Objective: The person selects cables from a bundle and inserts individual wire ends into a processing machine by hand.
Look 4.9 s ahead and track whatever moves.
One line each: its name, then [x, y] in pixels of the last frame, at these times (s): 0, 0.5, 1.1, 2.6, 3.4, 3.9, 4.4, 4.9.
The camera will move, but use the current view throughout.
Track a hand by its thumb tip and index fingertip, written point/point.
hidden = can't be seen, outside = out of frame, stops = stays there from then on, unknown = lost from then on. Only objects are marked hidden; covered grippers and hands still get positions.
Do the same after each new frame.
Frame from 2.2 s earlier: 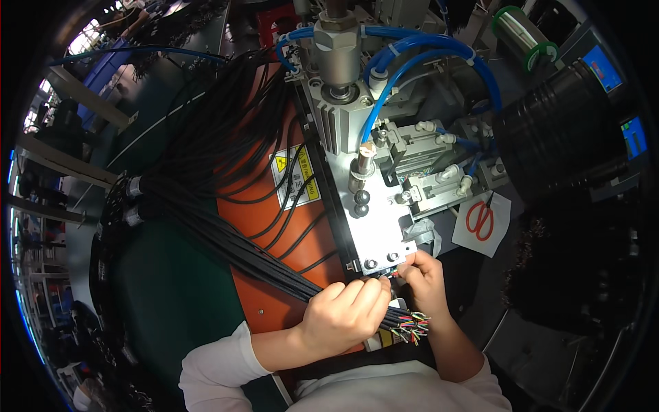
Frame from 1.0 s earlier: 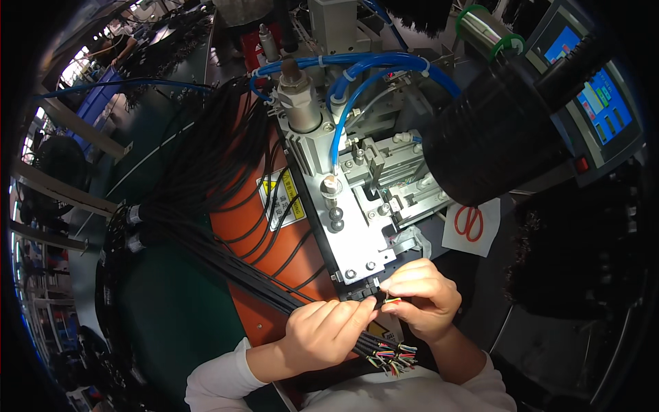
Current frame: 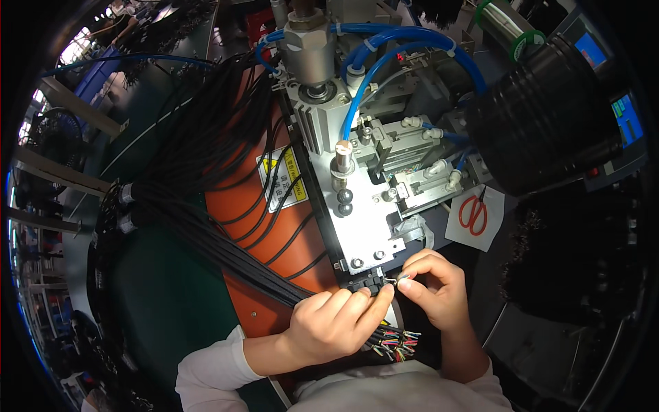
left hand: [364, 303]/[387, 285] [360, 297]/[378, 273] [355, 292]/[363, 278] [365, 305]/[374, 294] [364, 296]/[384, 287] [362, 300]/[379, 273] [356, 292]/[364, 278] [354, 296]/[356, 282]
right hand: [399, 286]/[404, 280] [389, 272]/[394, 272] [386, 265]/[393, 265] [391, 298]/[406, 293] [398, 288]/[402, 284] [388, 271]/[393, 274] [384, 264]/[391, 266] [372, 319]/[365, 307]

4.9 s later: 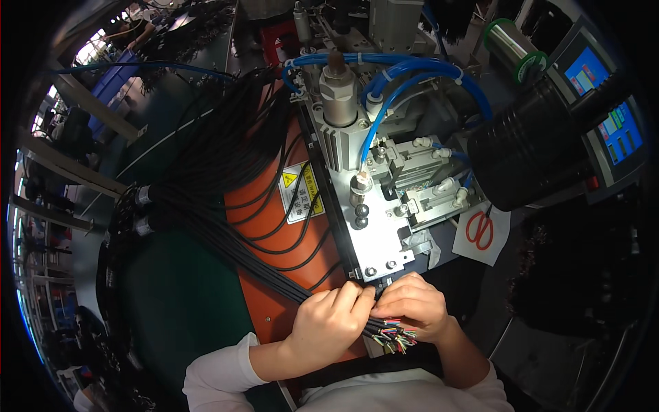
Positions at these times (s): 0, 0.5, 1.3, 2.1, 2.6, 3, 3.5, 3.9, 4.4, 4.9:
left hand: [364, 304]/[367, 291] [383, 320]/[390, 299] [377, 318]/[393, 302] [374, 303]/[388, 283] [360, 307]/[367, 293] [361, 310]/[371, 290] [384, 320]/[388, 301] [375, 314]/[382, 300] [374, 305]/[398, 295] [370, 309]/[386, 284]
right hand: [380, 327]/[375, 315] [394, 315]/[418, 298] [411, 315]/[412, 312] [398, 279]/[404, 282] [393, 278]/[398, 276] [385, 329]/[379, 317] [400, 314]/[413, 294] [392, 302]/[408, 296] [407, 294]/[410, 290] [397, 280]/[402, 282]

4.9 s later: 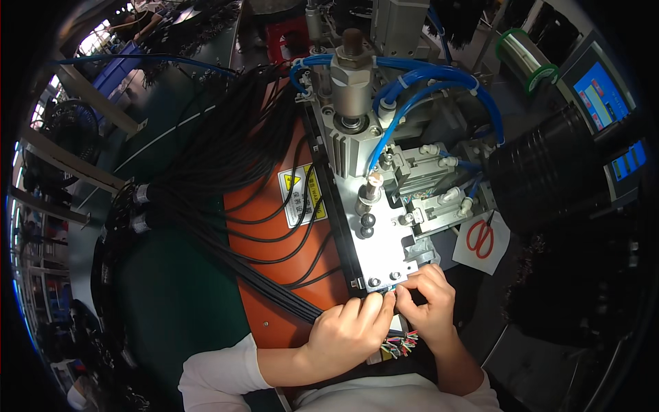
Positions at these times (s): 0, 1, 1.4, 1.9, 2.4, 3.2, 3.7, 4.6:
left hand: [371, 316]/[389, 292] [361, 316]/[370, 301] [379, 325]/[392, 304] [379, 325]/[391, 309] [388, 323]/[386, 308] [387, 328]/[386, 312] [385, 327]/[386, 313] [371, 320]/[384, 294]
right hand: [400, 287]/[405, 290] [400, 335]/[396, 326] [392, 320]/[404, 314] [400, 320]/[406, 308] [397, 319]/[405, 307] [397, 322]/[401, 311] [395, 322]/[400, 313] [402, 291]/[406, 293]

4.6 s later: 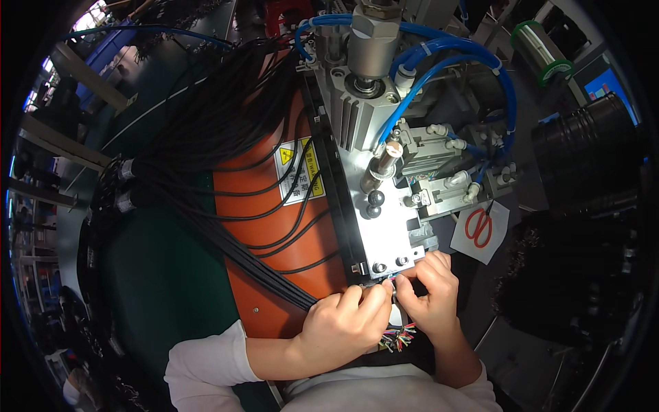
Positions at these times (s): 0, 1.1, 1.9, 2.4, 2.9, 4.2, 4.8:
left hand: [369, 308]/[384, 281] [358, 300]/[368, 285] [398, 327]/[404, 303] [385, 314]/[391, 295] [374, 306]/[394, 292] [368, 295]/[381, 283] [381, 317]/[402, 296]
right hand: [402, 277]/[407, 280] [393, 267]/[394, 267] [394, 314]/[405, 303] [389, 309]/[395, 296] [408, 307]/[416, 299] [393, 267]/[399, 268] [395, 323]/[401, 309]

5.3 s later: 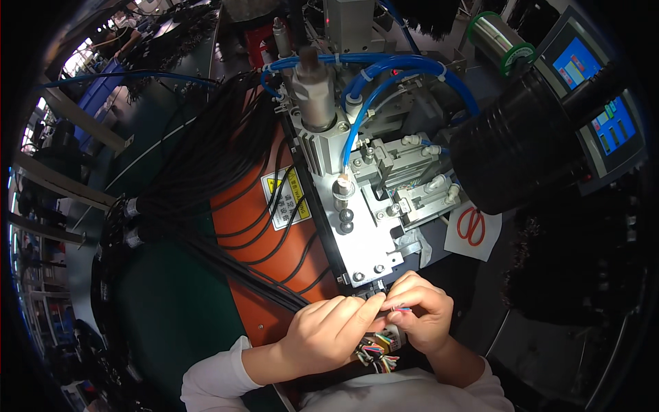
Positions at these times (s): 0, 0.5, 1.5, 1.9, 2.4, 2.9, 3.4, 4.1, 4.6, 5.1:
left hand: [382, 321]/[377, 298] [376, 325]/[369, 317] [377, 327]/[376, 314] [372, 324]/[378, 315] [374, 325]/[375, 313] [376, 328]/[379, 304] [371, 321]/[377, 310] [369, 317]/[383, 292] [371, 310]/[376, 295] [371, 306]/[376, 293]
right hand: [379, 316]/[383, 305] [398, 307]/[382, 308] [381, 316]/[391, 307] [385, 315]/[392, 306] [383, 316]/[391, 309] [396, 311]/[400, 301] [389, 313]/[393, 307] [400, 288]/[404, 284] [392, 284]/[399, 286] [391, 282]/[397, 284]

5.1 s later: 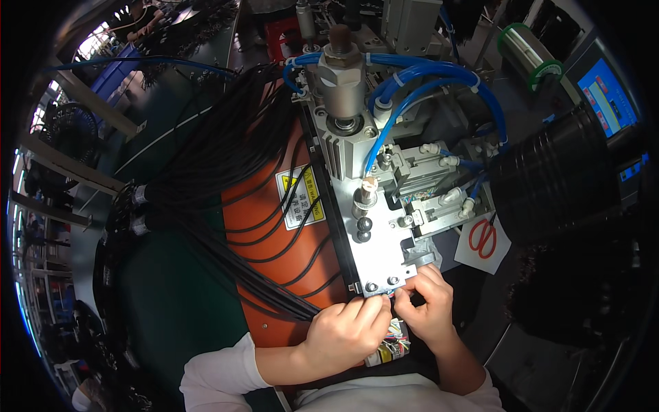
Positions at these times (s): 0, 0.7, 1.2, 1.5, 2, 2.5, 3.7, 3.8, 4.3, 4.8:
bundle of black cables: [240, 271] [238, 270] [238, 267] [244, 267] [240, 261] [239, 263] [236, 258] [237, 259] [209, 232] [174, 198]
left hand: [377, 314]/[384, 301] [363, 315]/[382, 298] [359, 317]/[364, 297] [388, 336]/[398, 314] [381, 325]/[385, 318] [372, 320]/[390, 306] [373, 310]/[386, 294] [372, 315]/[382, 301] [357, 313]/[366, 301] [294, 112]/[280, 69]
right hand: [400, 290]/[405, 293] [396, 288]/[403, 288] [383, 329]/[380, 319] [395, 332]/[409, 319] [388, 321]/[398, 309] [404, 310]/[409, 306] [399, 289]/[403, 286] [401, 287]/[407, 285] [351, 349]/[345, 349] [343, 349]/[350, 346]

